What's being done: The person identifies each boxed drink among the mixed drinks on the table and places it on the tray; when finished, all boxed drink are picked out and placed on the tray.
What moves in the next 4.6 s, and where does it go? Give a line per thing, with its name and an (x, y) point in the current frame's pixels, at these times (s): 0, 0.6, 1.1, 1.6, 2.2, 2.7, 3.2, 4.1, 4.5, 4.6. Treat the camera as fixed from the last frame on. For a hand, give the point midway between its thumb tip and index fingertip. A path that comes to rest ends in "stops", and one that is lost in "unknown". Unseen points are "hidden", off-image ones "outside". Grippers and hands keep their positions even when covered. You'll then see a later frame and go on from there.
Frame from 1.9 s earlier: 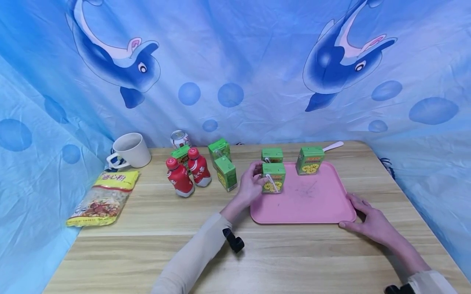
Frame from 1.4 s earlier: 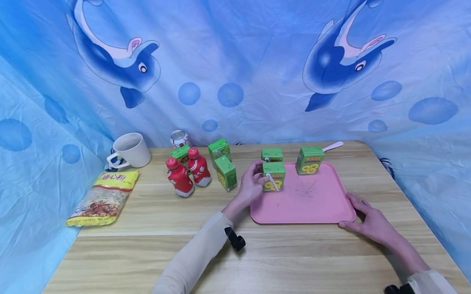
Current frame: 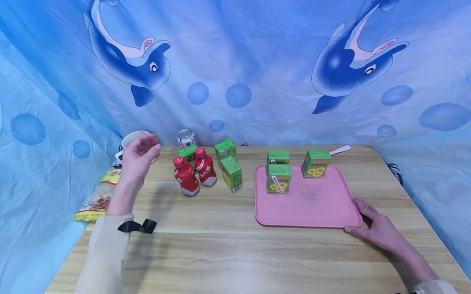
green and brown drink carton: (188, 155) (188, 155) (188, 155) (188, 156) (186, 154) (180, 152) (173, 147) (171, 126) (182, 120) (189, 119)
left hand: (153, 141) (174, 155) (175, 157) (176, 156) (173, 156) (165, 151) (157, 142) (153, 116) (165, 109) (171, 108)

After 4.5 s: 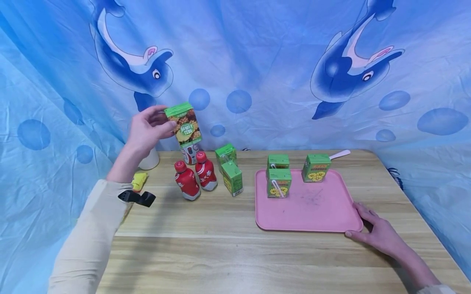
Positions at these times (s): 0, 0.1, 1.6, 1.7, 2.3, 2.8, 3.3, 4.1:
green and brown drink carton: (184, 125) (191, 124) (272, 137) (277, 138) (306, 153) (319, 166) (325, 176) (322, 181)
left hand: (167, 114) (173, 113) (259, 126) (265, 128) (296, 143) (311, 156) (314, 167) (311, 174)

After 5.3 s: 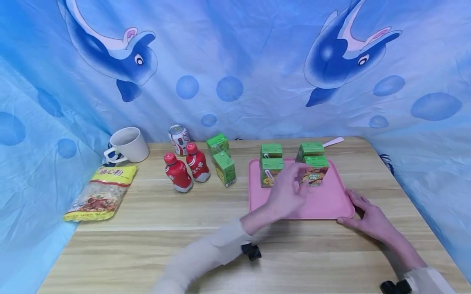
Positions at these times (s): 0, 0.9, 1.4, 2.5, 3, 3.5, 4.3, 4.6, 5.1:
bright green drink carton: (218, 145) (218, 145) (222, 145) (222, 143) (226, 137) (229, 131) (243, 140) (248, 148) (259, 166)
left hand: (304, 174) (211, 134) (211, 141) (217, 139) (222, 127) (226, 118) (241, 127) (247, 136) (259, 157)

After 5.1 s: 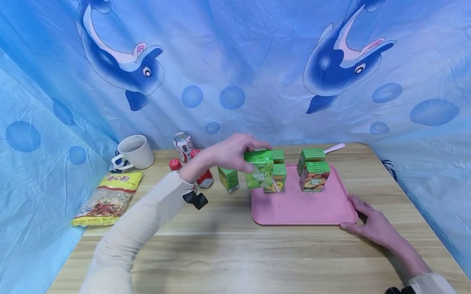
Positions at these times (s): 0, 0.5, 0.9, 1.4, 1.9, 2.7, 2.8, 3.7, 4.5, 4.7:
bright green drink carton: (260, 169) (266, 182) (271, 189) (275, 194) stops
left hand: (260, 161) (268, 175) (272, 183) (275, 189) (277, 191) (276, 190) (276, 190) (224, 166) (237, 171) (237, 170)

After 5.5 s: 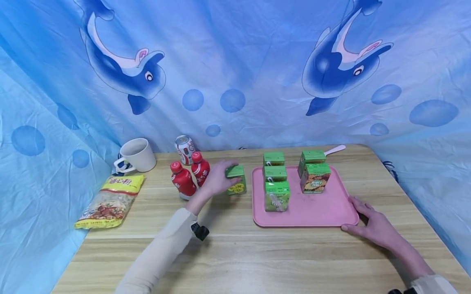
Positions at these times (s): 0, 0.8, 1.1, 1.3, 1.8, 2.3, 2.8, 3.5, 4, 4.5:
green and yellow drink carton: (235, 180) (235, 180) (235, 180) (235, 179) (236, 173) (241, 165) (260, 160) (290, 165) (310, 173) (319, 182)
left hand: (235, 172) (226, 176) (226, 175) (226, 175) (228, 167) (232, 158) (252, 153) (283, 158) (302, 167) (314, 177)

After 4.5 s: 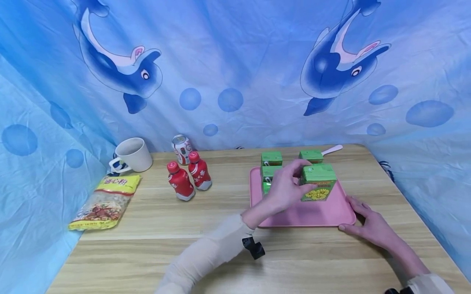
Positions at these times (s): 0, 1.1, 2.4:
green and yellow drink carton: (318, 183) (325, 195) (322, 194)
left hand: (312, 177) (319, 192) (314, 188)

